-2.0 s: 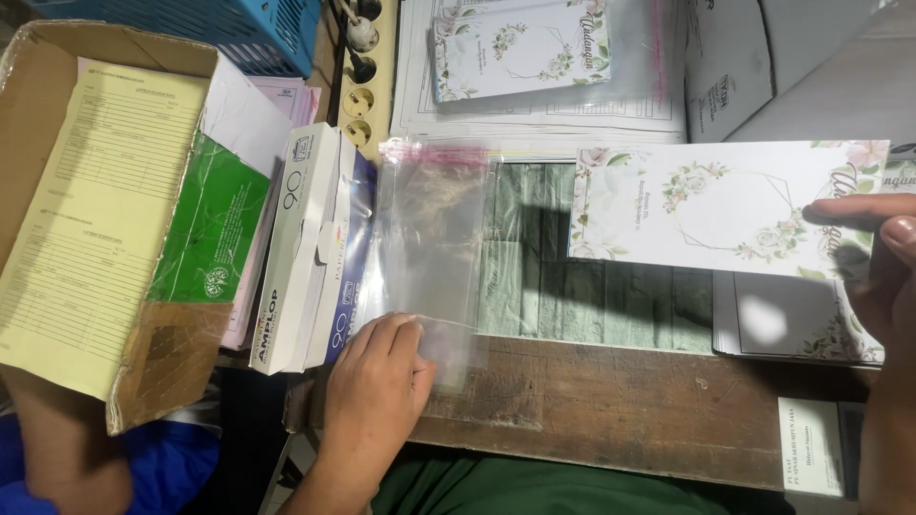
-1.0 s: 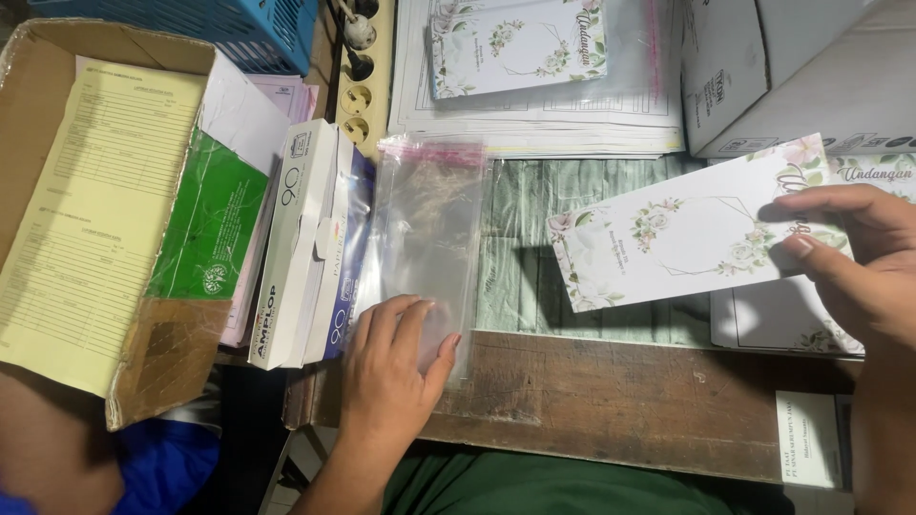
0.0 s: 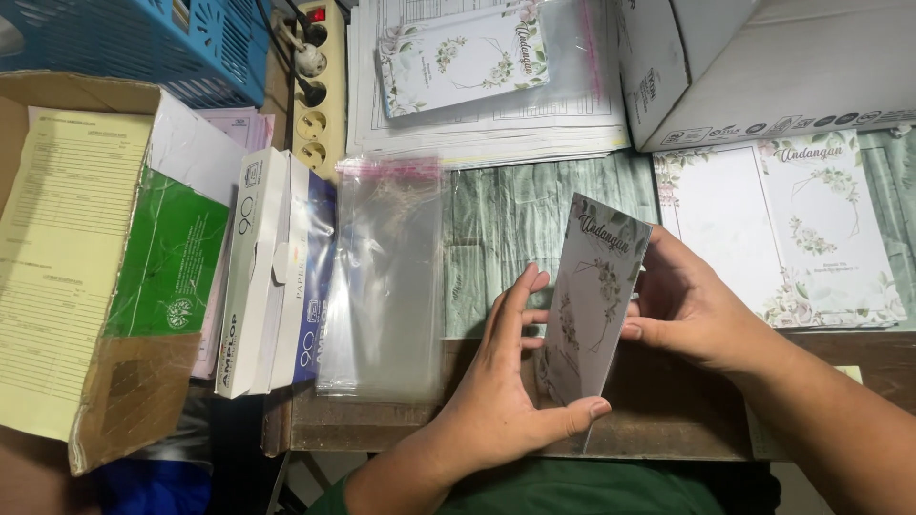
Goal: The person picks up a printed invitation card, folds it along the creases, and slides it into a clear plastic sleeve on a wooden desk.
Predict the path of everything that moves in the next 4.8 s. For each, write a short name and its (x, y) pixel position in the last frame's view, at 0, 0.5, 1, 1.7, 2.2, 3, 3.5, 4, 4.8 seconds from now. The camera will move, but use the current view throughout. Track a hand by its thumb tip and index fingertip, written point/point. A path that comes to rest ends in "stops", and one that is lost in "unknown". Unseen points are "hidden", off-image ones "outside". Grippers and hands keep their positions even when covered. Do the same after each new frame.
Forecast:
floral invitation card: (591, 308) (587, 308) (580, 310) (602, 267) (586, 256) (553, 256) (528, 265) (528, 239) (526, 245)
left hand: (599, 409)/(532, 266) (589, 395)/(529, 265) (604, 406)/(530, 266) (576, 430)/(506, 271) (524, 335)/(568, 311) (417, 295)/(434, 240) (461, 260)/(449, 236) (457, 249)/(449, 223) (466, 248)/(461, 226)
right hand: (618, 332)/(600, 234) (617, 330)/(605, 233) (609, 338)/(594, 249) (616, 304)/(575, 272) (656, 287)/(617, 247) (611, 271)/(638, 227) (636, 254)/(671, 217) (559, 366)/(500, 304) (535, 277)/(535, 236)

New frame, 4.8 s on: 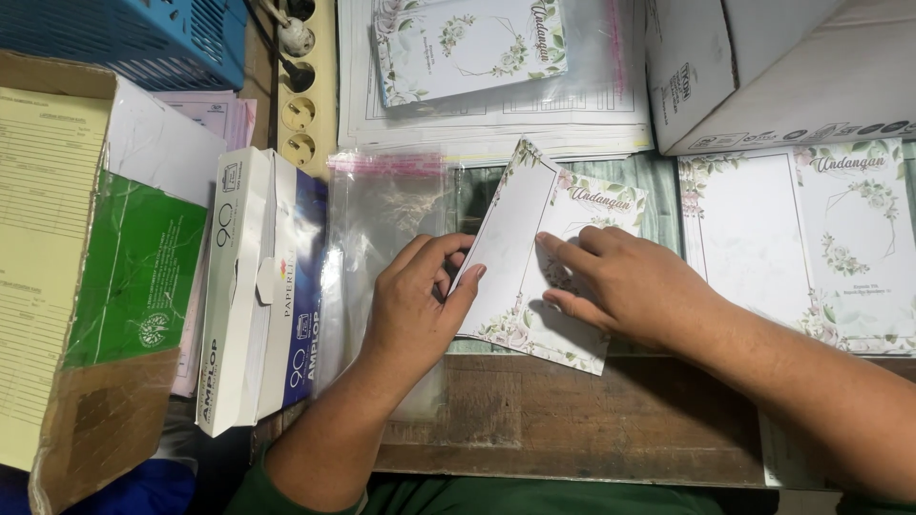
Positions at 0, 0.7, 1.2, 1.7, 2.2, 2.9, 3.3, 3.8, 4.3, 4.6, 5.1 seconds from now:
floral invitation card: (541, 262) (543, 262) (543, 257) (545, 263) (546, 264) (551, 265) (549, 253) (535, 201) (823, 212) (838, 248) (826, 248)
left hand: (476, 267)/(470, 242) (473, 269)/(467, 234) (477, 269)/(475, 226) (475, 268)/(476, 229) (475, 272)/(479, 234) (472, 273)/(477, 238) (465, 264)/(470, 231) (423, 249)/(408, 215) (459, 279)/(466, 260) (470, 283)/(476, 268) (477, 286)/(483, 274)
right hand: (549, 296)/(548, 247) (569, 327)/(548, 281) (579, 374)/(521, 334) (570, 337)/(537, 278) (572, 321)/(539, 267) (582, 288)/(560, 238) (588, 324)/(550, 262) (643, 225)/(687, 98) (894, 236)/outside (893, 228)/outside (868, 229)/outside

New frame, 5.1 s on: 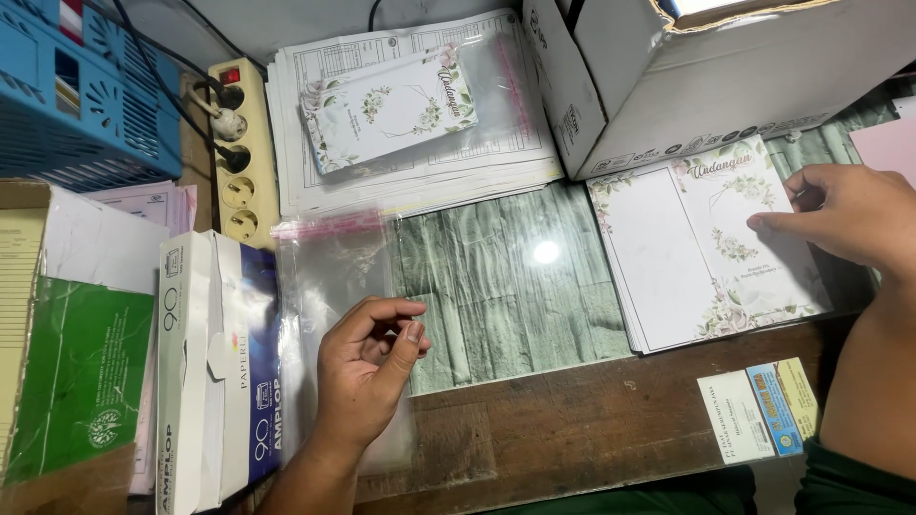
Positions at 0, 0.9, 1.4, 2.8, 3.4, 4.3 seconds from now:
floral invitation card: (391, 114) (391, 114) (391, 114) (468, 270) (445, 265) (445, 272)
clear plastic sleeve with pink strip: (418, 109) (418, 109) (418, 109) (479, 270) (475, 255) (465, 267)
left hand: (418, 326)/(423, 314) (421, 331)/(424, 316) (437, 351)/(442, 344) (384, 324)/(384, 287) (375, 312)/(372, 285) (372, 316)/(370, 297)
right hand: (750, 220)/(796, 219) (765, 213)/(798, 215) (494, 228)/(487, 208) (571, 271)/(565, 223) (605, 222)/(613, 204) (632, 236)/(570, 238)

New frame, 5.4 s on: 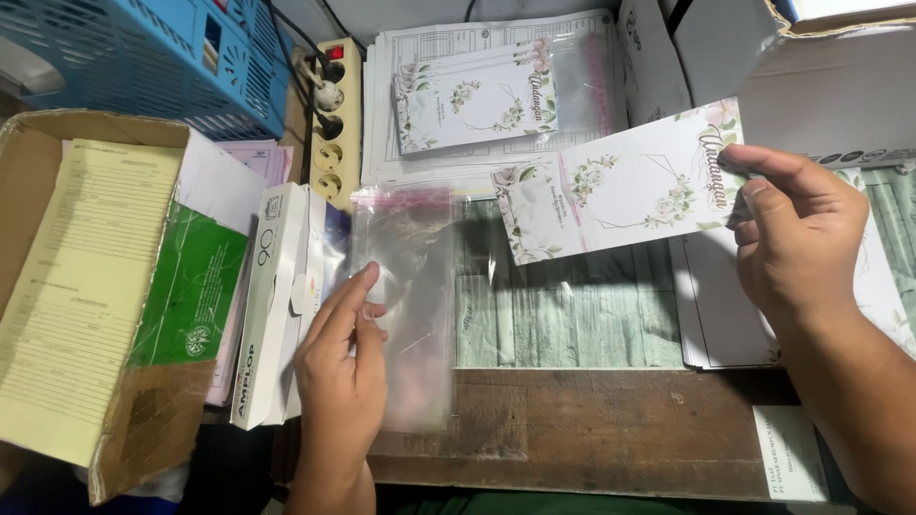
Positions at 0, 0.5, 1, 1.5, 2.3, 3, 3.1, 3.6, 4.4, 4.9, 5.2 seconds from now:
floral invitation card: (623, 183) (628, 175) (625, 176) (622, 180) (584, 332) (551, 313) (553, 302) (543, 276) (533, 306) (508, 288) (484, 260)
left hand: (362, 319)/(377, 274) (365, 374)/(359, 338) (402, 386)/(410, 370) (408, 413)/(415, 363) (619, 447)/(523, 297) (497, 385)/(537, 368) (492, 376)/(511, 335) (508, 355)/(454, 293) (545, 368)/(524, 312) (521, 366)/(525, 305) (474, 344)/(467, 280)
right hand: (752, 183)/(735, 153) (755, 188)/(736, 151) (751, 191)/(729, 156) (745, 192)/(725, 159) (672, 344)/(633, 231) (657, 312)/(606, 269) (672, 299)/(615, 264) (704, 326)/(615, 260) (663, 451)/(596, 371) (564, 396)/(546, 399) (663, 376)/(651, 217)

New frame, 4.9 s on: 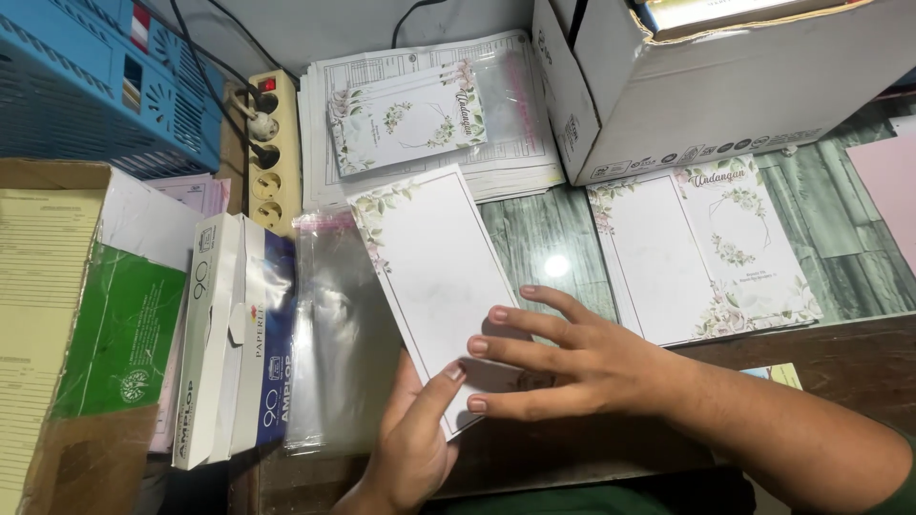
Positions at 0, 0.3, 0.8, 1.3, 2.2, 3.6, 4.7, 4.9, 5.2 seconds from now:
floral invitation card: (444, 296) (422, 272) (500, 271) (503, 268) (513, 279) (538, 309) (550, 273) (652, 243) (707, 247)
left hand: (455, 368)/(458, 310) (407, 353)/(403, 293) (467, 346)/(400, 267) (529, 410)/(534, 345) (553, 419)/(553, 350) (542, 365)/(502, 277) (555, 445)/(542, 361) (552, 414)/(530, 367) (551, 410)/(535, 370)
right hand: (499, 392)/(477, 396) (574, 359)/(552, 215) (556, 272)/(578, 168) (571, 282)/(551, 204) (565, 266)/(554, 203) (570, 289)/(542, 233) (609, 261)/(596, 197) (723, 233)/(747, 199) (768, 223)/(804, 238)

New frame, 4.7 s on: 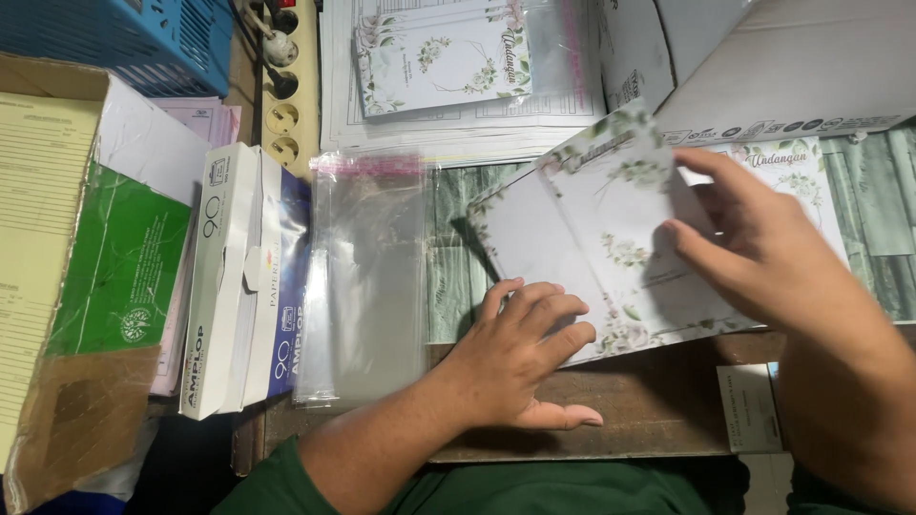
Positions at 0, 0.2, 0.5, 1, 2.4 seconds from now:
floral invitation card: (601, 243) (706, 221) (749, 231) (746, 236) (742, 239)
left hand: (595, 423)/(586, 337) (590, 391)/(570, 341) (587, 386)/(573, 344) (578, 374)/(572, 342) (573, 418)/(526, 419)
right hand: (675, 237)/(667, 164) (791, 218)/(825, 183) (823, 212)/(858, 231) (814, 202)/(854, 215) (769, 187)/(788, 166)

